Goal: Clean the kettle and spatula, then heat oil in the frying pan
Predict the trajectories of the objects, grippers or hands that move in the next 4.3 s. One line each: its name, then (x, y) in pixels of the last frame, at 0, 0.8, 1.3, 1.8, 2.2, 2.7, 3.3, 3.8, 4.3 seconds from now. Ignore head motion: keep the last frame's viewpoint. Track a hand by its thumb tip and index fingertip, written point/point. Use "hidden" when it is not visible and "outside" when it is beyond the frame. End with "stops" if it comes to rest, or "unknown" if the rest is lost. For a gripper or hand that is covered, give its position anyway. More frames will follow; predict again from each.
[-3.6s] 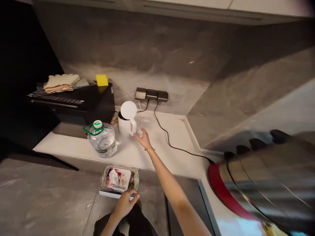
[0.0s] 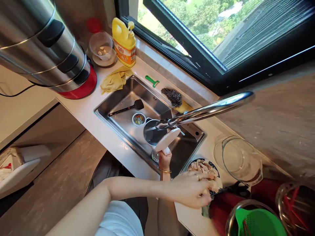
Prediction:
left hand: (210, 197)/(214, 185) (130, 150)/(136, 149) (130, 153)/(136, 154) (134, 161)/(140, 162) (135, 163)/(141, 164) (133, 158)/(139, 158) (133, 157)/(139, 158) (133, 159)/(139, 160) (134, 160)/(140, 161)

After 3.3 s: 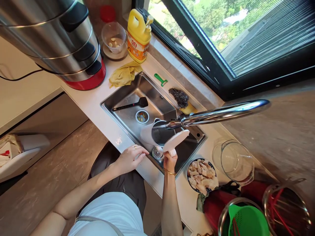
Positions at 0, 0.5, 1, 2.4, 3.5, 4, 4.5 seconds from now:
left hand: (144, 154)/(149, 155) (144, 156)/(150, 157) (145, 157)/(150, 158) (145, 146)/(149, 140) (147, 142)/(148, 126) (153, 117)/(160, 118) (155, 118)/(159, 119)

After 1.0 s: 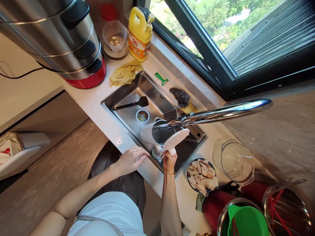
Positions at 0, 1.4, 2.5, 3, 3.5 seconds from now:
left hand: (145, 156)/(150, 157) (145, 145)/(149, 139) (147, 141)/(149, 125) (153, 116)/(160, 117) (155, 117)/(160, 118)

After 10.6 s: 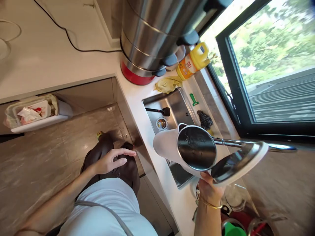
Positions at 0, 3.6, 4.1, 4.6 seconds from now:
white electric kettle: (187, 148) hidden hidden (113, 98)
left hand: (127, 160)/(135, 154) (224, 166)/(214, 160) (173, 180)/(175, 175) (72, 132)/(81, 126)

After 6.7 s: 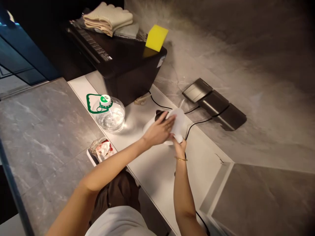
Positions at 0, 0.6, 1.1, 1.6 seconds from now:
left hand: (174, 134)/(175, 123) (154, 133)/(156, 123) (100, 171)/(105, 162) outside

